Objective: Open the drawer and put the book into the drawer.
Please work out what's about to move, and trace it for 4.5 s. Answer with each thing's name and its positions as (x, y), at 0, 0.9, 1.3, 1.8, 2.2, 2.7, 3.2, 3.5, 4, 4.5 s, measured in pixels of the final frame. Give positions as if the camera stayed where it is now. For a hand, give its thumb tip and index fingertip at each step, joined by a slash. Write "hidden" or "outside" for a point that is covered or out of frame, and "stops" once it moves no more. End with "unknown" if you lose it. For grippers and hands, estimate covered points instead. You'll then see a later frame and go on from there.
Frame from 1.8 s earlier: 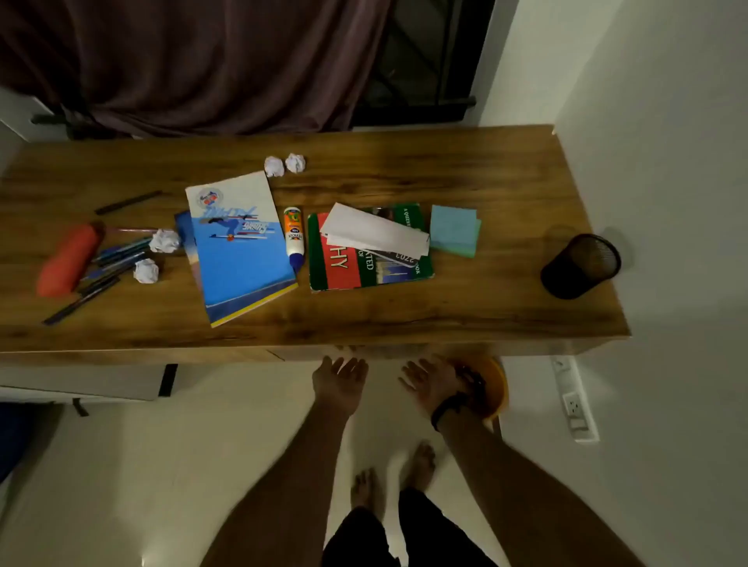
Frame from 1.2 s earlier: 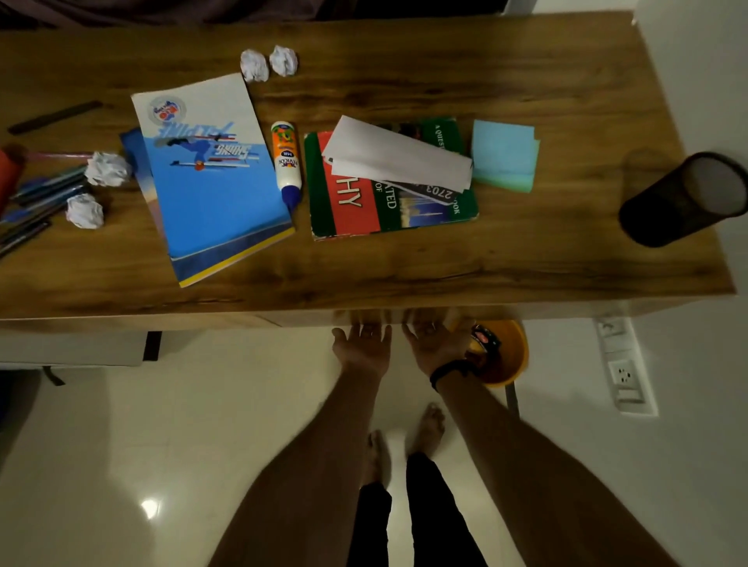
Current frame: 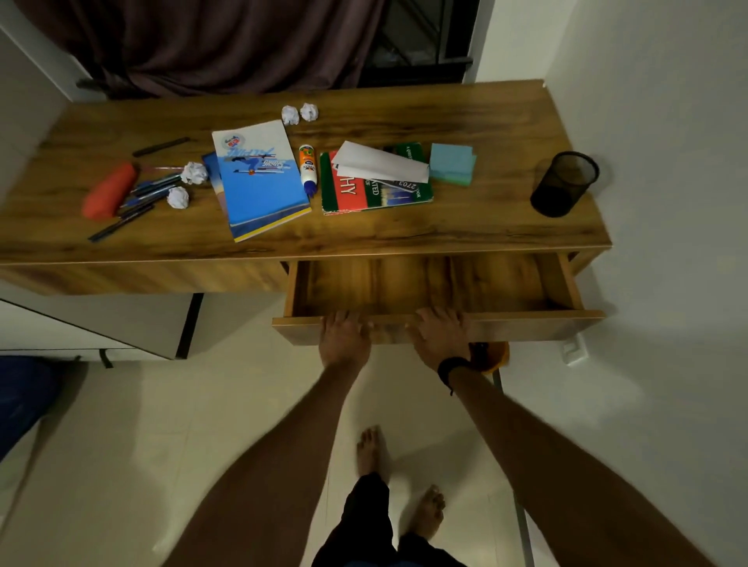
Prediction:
wooden desk drawer: (432, 303) (439, 325) stops
green and red WHY book: (375, 181) (375, 181) (375, 181) (373, 185) (379, 189) (369, 191) (357, 219) (373, 238) (333, 274) (337, 317)
folded grey and white paper: (381, 165) (381, 165) (378, 155) (389, 137) stops
small blue sharpener: hidden hidden hidden hidden hidden hidden (403, 189) (423, 210) hidden hidden
left hand: (368, 325)/(360, 315) (322, 218)/(301, 208) (312, 165)/(311, 164) (354, 193)/(326, 176) (357, 188)/(326, 191) (318, 169)/(319, 175) (301, 173)/(297, 177) (332, 219)/(332, 216) (295, 255)/(301, 252) (298, 302)/(304, 301)
right hand: (412, 324)/(419, 316) (351, 224)/(359, 211) (365, 181)/(378, 163) (391, 147)/(419, 114) (391, 160)/(415, 155) (374, 155)/(388, 132) (367, 170)/(372, 189) (395, 188)/(391, 210) (410, 226)/(414, 247) (402, 328)/(401, 332)

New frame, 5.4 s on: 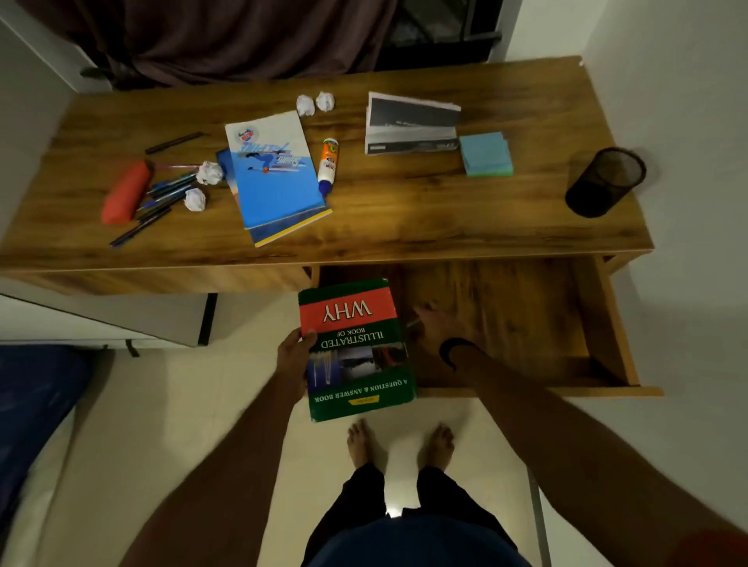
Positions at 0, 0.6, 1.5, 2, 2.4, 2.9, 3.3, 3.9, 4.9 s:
green and red WHY book: (355, 348) (387, 337) (395, 319) (388, 322) (368, 324) (377, 320) (449, 336) (416, 325) (368, 322)
short green and white pen: (414, 323) (463, 271) (469, 224) stops
left hand: (315, 335)/(318, 332) (350, 321)/(349, 320) (373, 310)/(375, 299) (376, 336)/(375, 327) (375, 352)/(362, 343) (379, 319)/(356, 305) (399, 282)/(375, 281) (370, 314)/(368, 315) (371, 356)/(358, 318)
right hand: (419, 334)/(417, 310) (467, 274)/(468, 276) (474, 228)/(480, 216) (419, 343)/(420, 319) (399, 355)/(396, 331) (407, 324)/(407, 319) (479, 292)/(468, 289) (467, 305)/(456, 310) (386, 307)/(396, 295)

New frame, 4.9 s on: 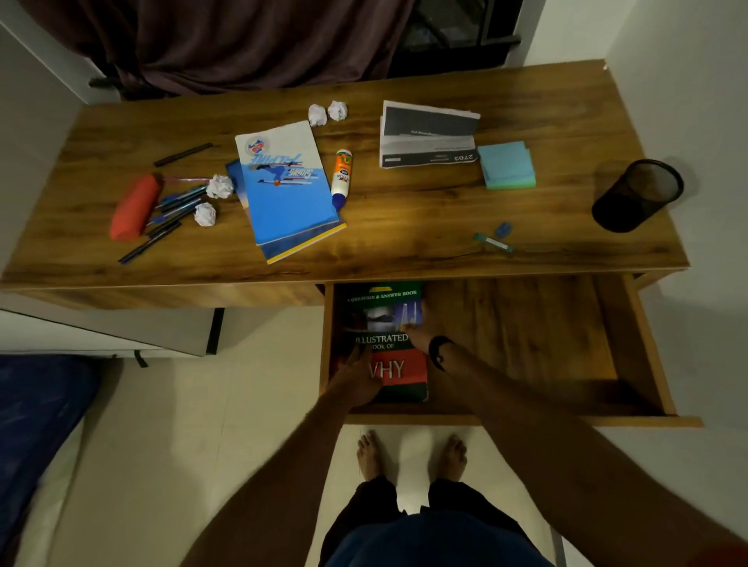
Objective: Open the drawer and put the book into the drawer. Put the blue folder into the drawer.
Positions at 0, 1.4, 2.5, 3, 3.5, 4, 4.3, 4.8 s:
blue and white Alpine folder: (286, 181) (279, 177) (329, 124) (286, 236) (279, 227) (358, 267) (470, 335) (497, 359)
dark blue notebook with yellow edge: (300, 241) (297, 249) (310, 222) (266, 188) (338, 263) (426, 356) (490, 423) (491, 418)
left hand: (388, 379)/(373, 337) (267, 223)/(258, 221) (274, 215)/(271, 210) (262, 231)/(265, 225) (246, 221)/(250, 219) (325, 269)/(327, 263) (429, 337)/(431, 340) (454, 358)/(450, 357)
right hand: (403, 326)/(413, 312) (289, 206)/(312, 187) (362, 51)/(368, 60) (272, 170)/(288, 168) (294, 187)/(315, 184) (378, 244)/(388, 231) (492, 298)/(493, 291) (524, 352)/(522, 356)

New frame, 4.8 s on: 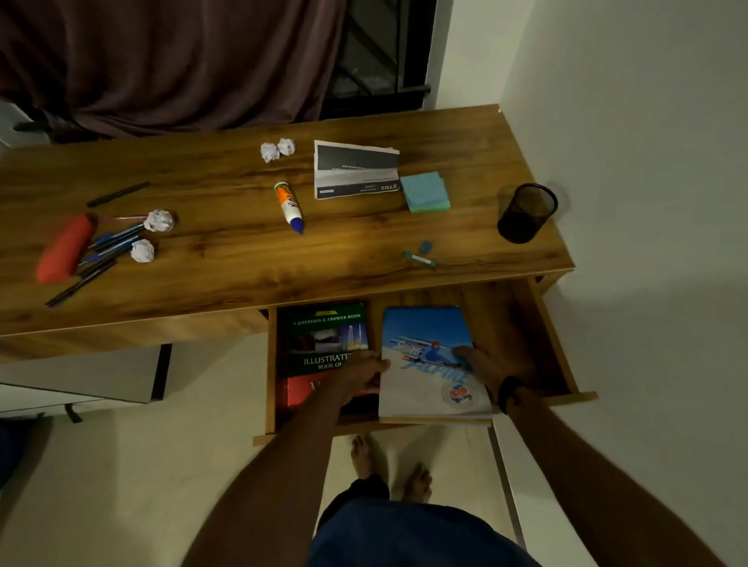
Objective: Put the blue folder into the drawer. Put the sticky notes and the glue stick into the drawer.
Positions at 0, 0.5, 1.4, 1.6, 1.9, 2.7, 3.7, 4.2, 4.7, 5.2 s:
blue and white Alpine folder: (430, 362) (418, 341) (409, 347) stops
dark blue notebook with yellow edge: (432, 420) (428, 390) hidden hidden hidden hidden hidden hidden hidden hidden
light blue sticky notes: (425, 192) (425, 192) (425, 192) (425, 192) (425, 192) (425, 192) (410, 190) (392, 256) (438, 350) (505, 366)
left hand: (391, 366)/(389, 366) (390, 360)/(383, 348) (391, 368)/(376, 348) (368, 332)/(365, 323) (312, 288)/(316, 277) (309, 260)/(309, 255) (377, 225)/(370, 218) (382, 248)/(381, 245) (419, 354)/(417, 332) (485, 364)/(479, 343)
right hand: (452, 353)/(451, 357) (434, 317)/(441, 300) (420, 367)/(407, 329) (377, 337)/(375, 326) (325, 293)/(318, 283) (371, 241)/(380, 234) (413, 188)/(436, 177) (403, 257)/(410, 238) (453, 347)/(458, 332) (538, 345)/(527, 332)

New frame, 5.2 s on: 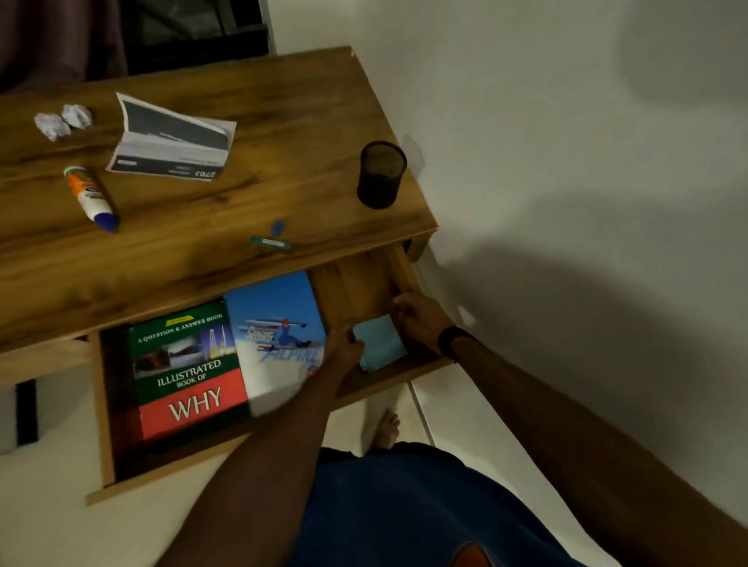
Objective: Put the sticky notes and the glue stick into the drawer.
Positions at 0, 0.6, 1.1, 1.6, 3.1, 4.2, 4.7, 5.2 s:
glue bottle with blue cap: (91, 199) (91, 199) (91, 199) (91, 199) (170, 276) (344, 348) (359, 333) (363, 344)
left hand: (361, 342)/(357, 321) (320, 341)/(307, 359) (289, 325)/(279, 305) (75, 323)/(75, 299) (147, 310)/(146, 297) (352, 348)/(330, 353) (372, 343)/(349, 340) (287, 331)/(274, 337)
right hand: (404, 317)/(396, 303) (387, 341)/(384, 326) (294, 313)/(289, 286) (103, 297)/(95, 266) (137, 274)/(148, 277) (374, 327)/(372, 330) (372, 328)/(374, 329) (290, 314)/(294, 318)

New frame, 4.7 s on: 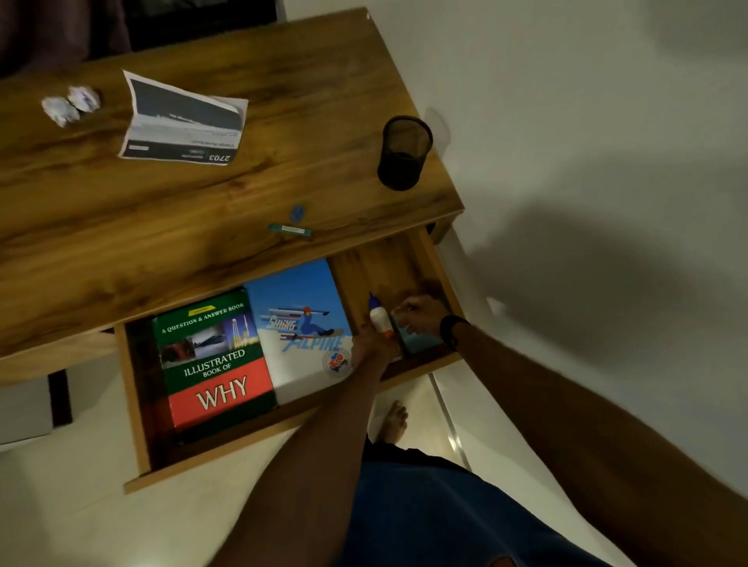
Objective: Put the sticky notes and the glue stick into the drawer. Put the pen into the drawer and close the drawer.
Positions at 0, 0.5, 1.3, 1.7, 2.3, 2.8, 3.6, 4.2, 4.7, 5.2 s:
short green and white pen: (290, 230) (290, 230) (290, 230) (287, 228) (379, 254) (382, 280) (369, 349) stops
small blue sharpener: (297, 213) (297, 213) (297, 213) (297, 213) (304, 212) (338, 305) hidden hidden hidden (349, 340)
left hand: (396, 331)/(372, 327) (312, 322)/(299, 328) (211, 280)/(208, 280) (226, 258)/(223, 258) (308, 214)/(300, 206) (348, 313)/(347, 310) (366, 306)/(362, 303) (355, 301)/(356, 302) (272, 320)/(261, 315) (269, 399)/(258, 382)
right hand: (396, 316)/(398, 317) (313, 303)/(318, 308) (281, 240)/(300, 227) (303, 233)/(305, 224) (385, 265)/(382, 258) (386, 298)/(382, 293) (370, 344)/(365, 335) (367, 323)/(367, 316) (285, 340)/(286, 324) (316, 395)/(327, 374)

